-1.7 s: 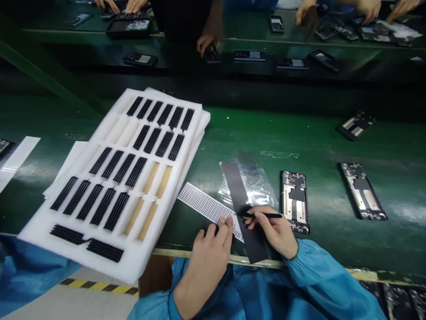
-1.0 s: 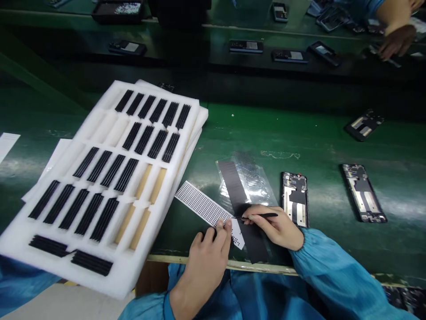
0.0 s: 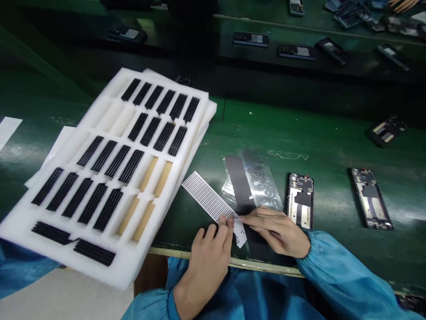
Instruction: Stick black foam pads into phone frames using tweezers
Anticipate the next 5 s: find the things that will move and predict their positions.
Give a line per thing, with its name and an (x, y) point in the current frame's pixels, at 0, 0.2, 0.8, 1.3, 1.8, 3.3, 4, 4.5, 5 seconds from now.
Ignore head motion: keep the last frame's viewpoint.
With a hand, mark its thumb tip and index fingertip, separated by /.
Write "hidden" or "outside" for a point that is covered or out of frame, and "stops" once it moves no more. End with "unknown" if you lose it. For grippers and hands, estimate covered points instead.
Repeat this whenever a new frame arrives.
black tweezers: (282, 221) (293, 226) (278, 234) (338, 178) (327, 182) (266, 170) (267, 147) (274, 145) (273, 144)
small black plastic module: hidden (224, 228) (230, 231) (224, 227) (221, 221) (217, 212) (239, 175) (244, 174) (250, 172)
left hand: (215, 241)/(230, 218) (223, 232)/(231, 219) (235, 239)/(242, 227) (231, 229)/(234, 220) (230, 221)/(230, 213) (196, 223)/(212, 201) (222, 183)/(233, 164) (235, 171)/(247, 154) (234, 171)/(247, 156)
right hand: (256, 226)/(238, 220) (285, 221)/(270, 215) (274, 230)/(256, 221) (342, 170)/(326, 170) (327, 174)/(315, 175) (266, 164)/(259, 170) (268, 137)/(260, 146) (273, 136)/(264, 145) (270, 135)/(261, 144)

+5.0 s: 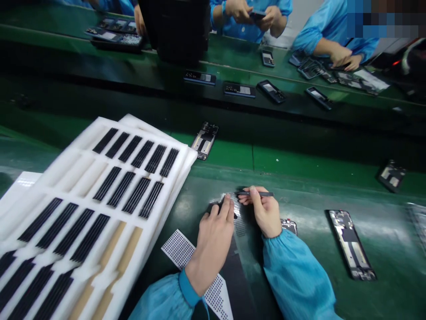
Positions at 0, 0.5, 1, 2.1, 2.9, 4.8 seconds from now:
black tweezers: (255, 194) (292, 249) (325, 299) hidden hidden hidden
phone frame: (288, 228) (288, 228) (288, 228) (288, 228) (286, 247) (342, 167)
phone frame: (204, 140) (204, 140) (204, 140) (204, 140) (204, 140) (291, 213)
small black plastic module: (231, 238) (239, 247) (256, 286) (291, 287) (286, 280) hidden
left hand: (218, 221)/(231, 201) (245, 253)/(253, 258) (267, 298)/(275, 306) (272, 294)/(303, 289) (275, 272)/(289, 255) unknown
right hand: (251, 186)/(244, 190) (289, 241)/(272, 243) (316, 288)/(292, 283) outside/(321, 313) outside/(292, 281) (287, 206)/(311, 193)

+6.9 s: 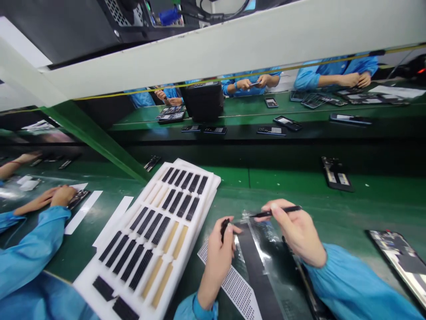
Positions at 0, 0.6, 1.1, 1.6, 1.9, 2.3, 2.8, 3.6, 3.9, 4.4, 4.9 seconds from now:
black tweezers: (274, 212) (265, 227) (267, 232) (279, 205) (269, 202) (267, 203) (279, 212) (285, 235) (303, 228) (251, 264) (268, 286)
small black plastic module: (225, 229) (232, 243) (226, 241) (241, 225) (242, 224) (244, 223) (246, 222) (252, 250) (240, 262) (217, 302) hidden
left hand: (228, 226)/(234, 218) (238, 239)/(244, 230) (225, 232)/(230, 226) (233, 232)/(239, 219) (235, 230)/(247, 211) (236, 229)/(247, 212) (251, 222)/(253, 218) (255, 248)/(263, 241) (241, 259)/(244, 241) outside/(226, 290) outside/(252, 303)
right hand: (268, 206)/(258, 211) (261, 220)/(251, 222) (264, 224)/(252, 223) (277, 199)/(270, 204) (266, 196)/(261, 202) (263, 199)/(259, 205) (274, 206)/(267, 213) (279, 229)/(269, 237) (311, 212)/(295, 219) (243, 265)/(246, 268) (262, 284)/(261, 293)

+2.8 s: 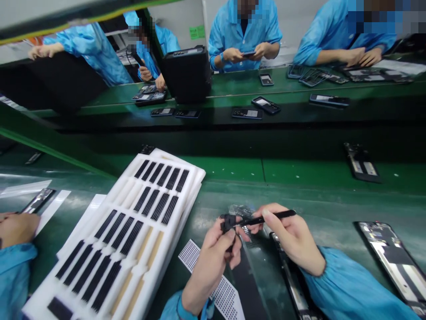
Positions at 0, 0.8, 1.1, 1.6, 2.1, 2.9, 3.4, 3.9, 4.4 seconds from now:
black tweezers: (268, 218) (273, 253) (297, 246) (233, 275) (251, 296) (253, 295) (253, 290) outside outside
small black plastic module: (230, 227) (234, 268) (217, 287) (197, 313) hidden hidden outside outside outside
white sheet of small black pads: (213, 282) (213, 282) (213, 282) (213, 282) (217, 276) (217, 277) (219, 274) (205, 275) (205, 275)
left hand: (235, 228)/(238, 221) (237, 267)/(247, 257) (218, 287)/(225, 257) outside/(207, 299) outside/(236, 306) outside/(235, 302) outside/(235, 304) outside/(245, 307) outside/(260, 319)
right hand: (262, 212)/(254, 218) (266, 247)/(255, 252) (308, 230)/(287, 232) (224, 279)/(230, 276) (245, 296)/(244, 301) (247, 298)/(244, 303) (248, 290)/(241, 293) outside outside

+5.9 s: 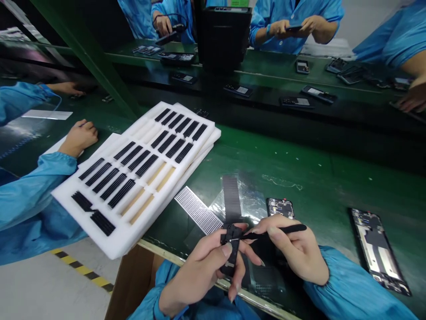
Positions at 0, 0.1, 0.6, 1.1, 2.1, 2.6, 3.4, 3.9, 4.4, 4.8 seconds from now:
black tweezers: (276, 231) (286, 228) (305, 202) (303, 212) (315, 192) (315, 192) (303, 241) (309, 229) (316, 215) (322, 203)
phone frame: (282, 218) (282, 218) (282, 218) (282, 218) (282, 218) (282, 218) (290, 229) (304, 152) (316, 133) (316, 133)
phone frame: (378, 250) (378, 250) (378, 250) (378, 250) (378, 250) (378, 250) (378, 250) (345, 240) (304, 227) (265, 215)
small black plastic module: (231, 245) (230, 242) hidden hidden hidden hidden (281, 256) hidden hidden hidden
small black plastic module: hidden hidden hidden hidden hidden hidden (190, 226) (177, 230) (182, 233) (189, 228)
left hand: (235, 242)/(254, 246) (231, 236)/(247, 232) (264, 259)/(285, 246) (288, 267)/(294, 259) (283, 264)/(303, 259) (289, 268)/(307, 263) (193, 225)/(195, 214) (179, 230)/(184, 219) (182, 231)/(188, 221) (187, 230)/(194, 215)
right hand: (272, 229)/(256, 235) (287, 218)/(272, 223) (302, 196)/(289, 199) (293, 209)/(284, 207) (323, 185)/(300, 188) (324, 186)/(298, 188) (294, 232)/(303, 238) (316, 158)/(319, 166) unknown

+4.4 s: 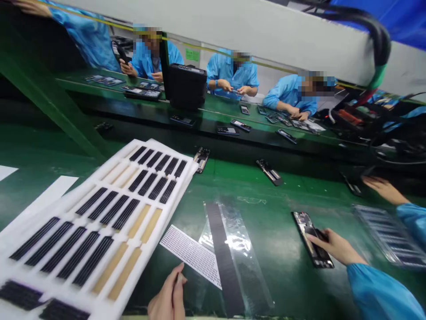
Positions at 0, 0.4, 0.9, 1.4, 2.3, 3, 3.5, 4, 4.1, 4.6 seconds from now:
black tweezers: (281, 224) (282, 214) (230, 195) (232, 197) (250, 223) (232, 221) (227, 240) (252, 231) (252, 234) (259, 225)
phone frame: (287, 247) (269, 255) stops
small black plastic module: (176, 286) (185, 276) hidden hidden (214, 232) (169, 284) hidden hidden hidden hidden
clear plastic film sheet: (244, 253) (244, 253) (244, 253) (234, 244) (239, 257) (239, 257) (239, 257) (241, 254) stops
left hand: (176, 283)/(180, 267) (182, 279)/(188, 259) (198, 231)/(211, 210) (202, 221)/(210, 208) (217, 230)/(224, 222) (172, 287)/(175, 263) (192, 302)/(207, 265) (195, 300)/(211, 266) (201, 296)/(215, 265) (200, 297)/(214, 266)

